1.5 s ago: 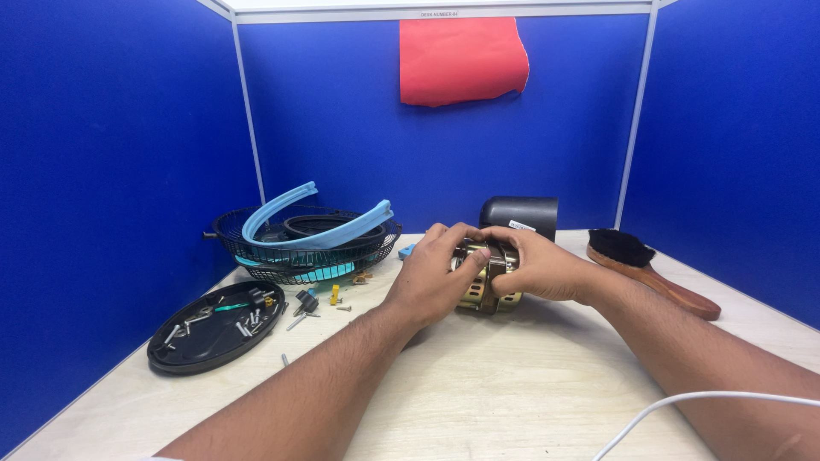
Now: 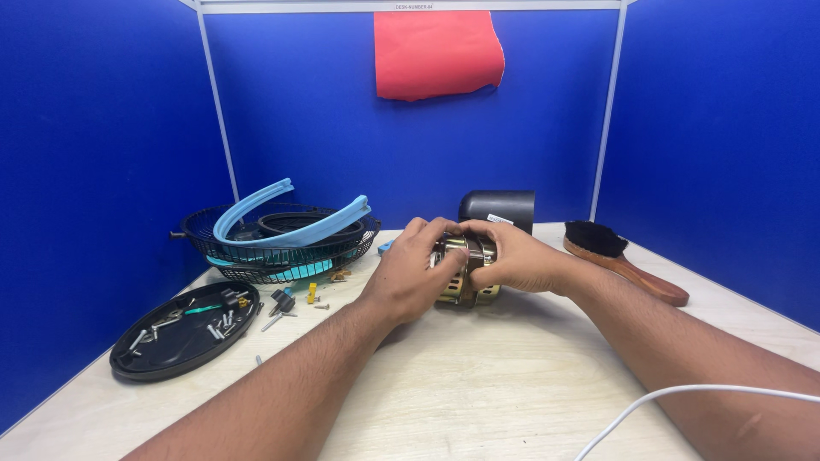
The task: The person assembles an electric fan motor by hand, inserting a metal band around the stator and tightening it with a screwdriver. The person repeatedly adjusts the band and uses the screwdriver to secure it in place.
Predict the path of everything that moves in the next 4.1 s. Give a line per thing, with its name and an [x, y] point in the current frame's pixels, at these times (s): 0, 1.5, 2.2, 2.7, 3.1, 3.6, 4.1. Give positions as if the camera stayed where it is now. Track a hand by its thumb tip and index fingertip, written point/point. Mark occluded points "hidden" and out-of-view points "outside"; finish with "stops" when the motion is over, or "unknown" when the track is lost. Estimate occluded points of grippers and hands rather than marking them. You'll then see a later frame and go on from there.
left hand: [460, 250]/[453, 233] [451, 264]/[455, 248] [440, 243]/[447, 238] [440, 259]/[443, 241] [444, 248]/[444, 241] [442, 251]/[446, 243] [440, 263]/[439, 246]
right hand: [472, 286]/[449, 240] [482, 263]/[488, 261] [480, 261]/[473, 245] [472, 251]/[467, 238] stops

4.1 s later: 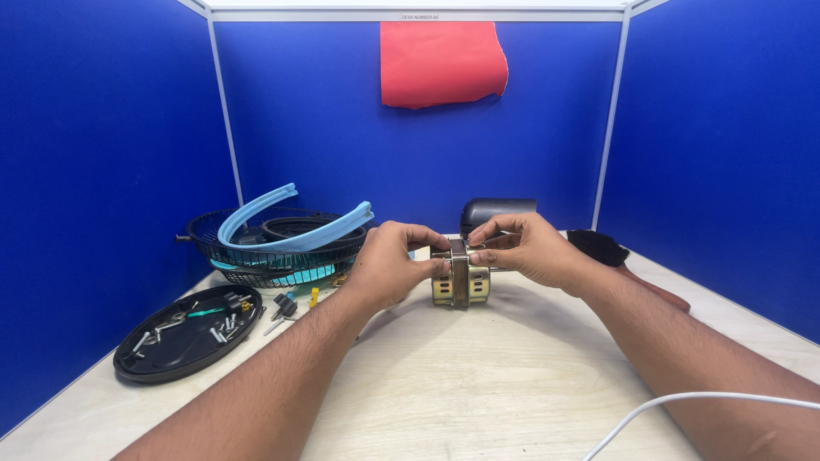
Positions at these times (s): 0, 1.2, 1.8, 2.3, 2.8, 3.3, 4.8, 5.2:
left hand: [443, 269]/[443, 252] [446, 259]/[445, 248] [447, 240]/[446, 246] [447, 247]/[449, 246] [427, 249]/[425, 249] [437, 259]/[440, 261] [325, 324]/[328, 313] [382, 251]/[376, 239]
right hand: [472, 257]/[472, 247] [471, 257]/[472, 247] [472, 256]/[472, 246] [478, 259]/[473, 246] [475, 272]/[477, 261] [471, 264]/[469, 250] [474, 303]/[459, 229] [473, 304]/[455, 234]

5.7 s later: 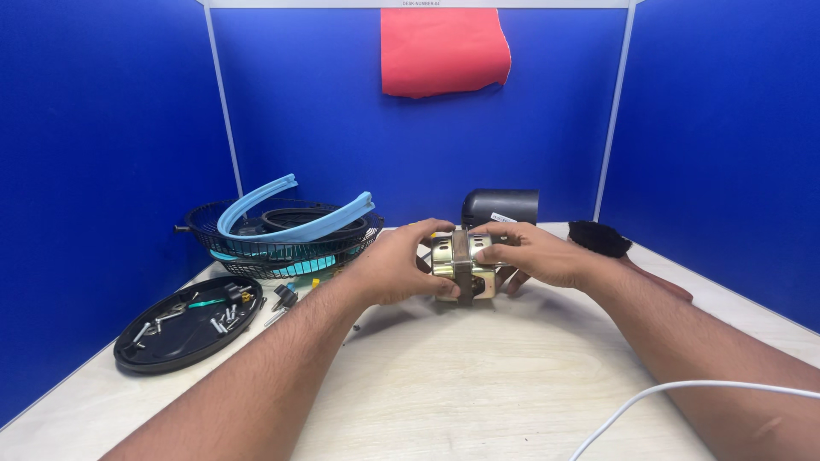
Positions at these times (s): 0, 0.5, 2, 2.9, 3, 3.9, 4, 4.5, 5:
brass-colored metal fan motor: [463, 265] [467, 268] [492, 249] stops
screwdriver with black and red handle: [404, 272] [404, 272] [426, 227] [425, 229] [425, 229] [425, 228] [425, 229] [425, 229] [424, 236]
left hand: [457, 298]/[452, 231] [408, 233]/[409, 209] [427, 235]/[417, 230] [429, 237]/[415, 234] [429, 237]/[415, 232] [428, 238]/[415, 233] [428, 236]/[414, 232] [426, 237]/[412, 233] [416, 262]/[412, 229]
right hand: [477, 254]/[469, 235] [481, 256]/[471, 238] [483, 246]/[495, 212] stops

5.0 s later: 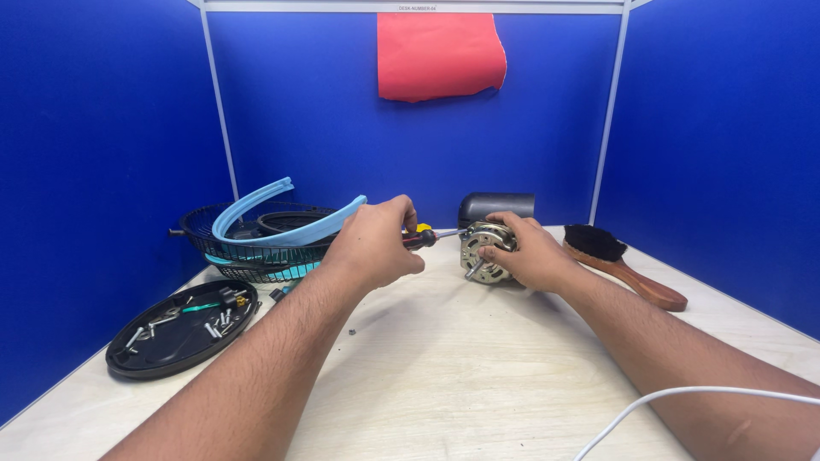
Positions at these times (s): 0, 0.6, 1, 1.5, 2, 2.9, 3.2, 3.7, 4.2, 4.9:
screwdriver with black and red handle: [420, 239] [432, 252] [425, 257] [421, 244] [423, 249] [425, 243] [424, 242] [429, 242] [423, 236] [429, 245]
left hand: [412, 266]/[408, 233] [439, 247]/[408, 259] [420, 245]/[433, 276] [424, 260]/[404, 250] [423, 266]/[401, 257] [422, 254]/[410, 232] [433, 247]/[409, 240] [427, 236]/[409, 253] [429, 245]/[403, 248] [435, 265]/[413, 242]

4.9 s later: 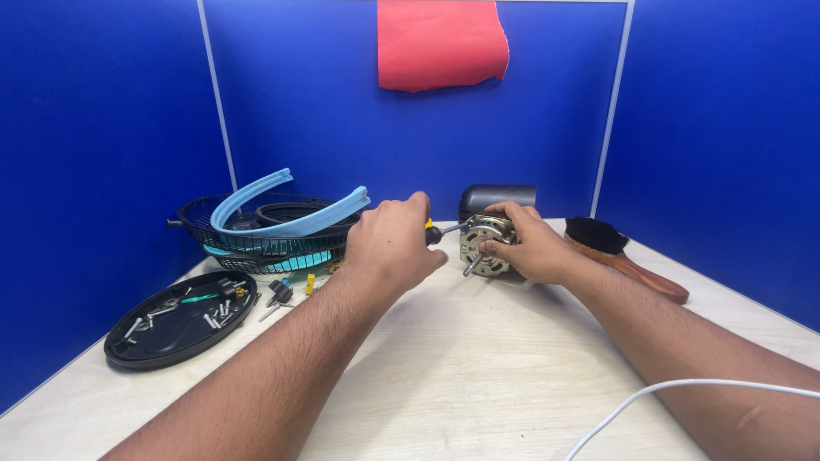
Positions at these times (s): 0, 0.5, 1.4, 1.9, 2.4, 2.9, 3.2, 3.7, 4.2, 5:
left hand: [435, 256]/[413, 233] [430, 250]/[413, 245] [422, 258]/[413, 222] [437, 245]/[408, 238] [436, 235]/[406, 251] [433, 236]/[411, 245] [429, 250]/[405, 249] [429, 245]/[407, 241] [424, 249]/[413, 233] [434, 237]/[414, 252]

